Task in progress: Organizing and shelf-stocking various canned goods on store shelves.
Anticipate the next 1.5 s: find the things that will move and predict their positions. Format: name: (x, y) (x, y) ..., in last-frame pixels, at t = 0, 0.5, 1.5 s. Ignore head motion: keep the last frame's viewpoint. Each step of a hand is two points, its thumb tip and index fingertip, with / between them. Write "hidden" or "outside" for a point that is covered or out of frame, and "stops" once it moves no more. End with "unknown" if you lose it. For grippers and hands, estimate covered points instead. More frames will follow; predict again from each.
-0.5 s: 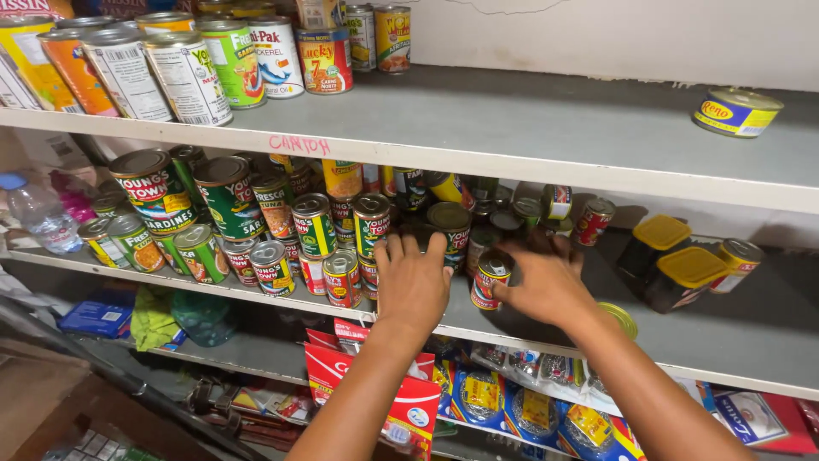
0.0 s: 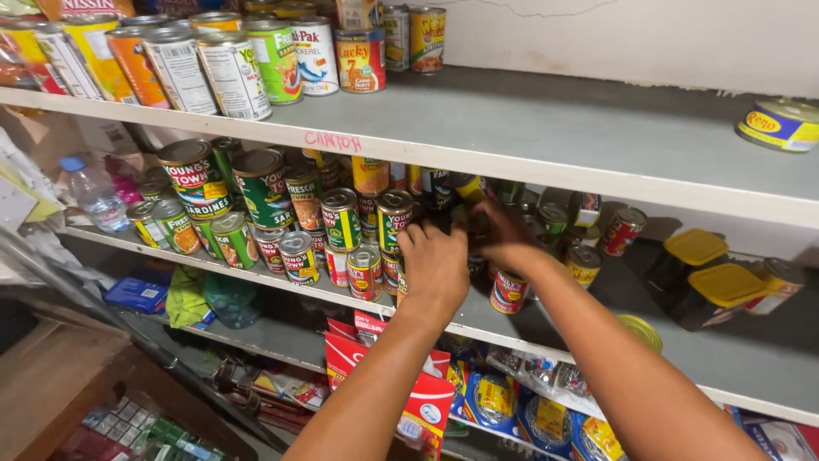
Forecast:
green Young's Town sardine can: (442, 233) (458, 238) (715, 390)
green Young's Town sardine can: hidden (503, 231) outside
left hand: (452, 260)/(454, 220) (474, 258)/(457, 224) (710, 406)/(660, 322)
right hand: (467, 248)/(472, 217) (486, 245)/(494, 224) outside

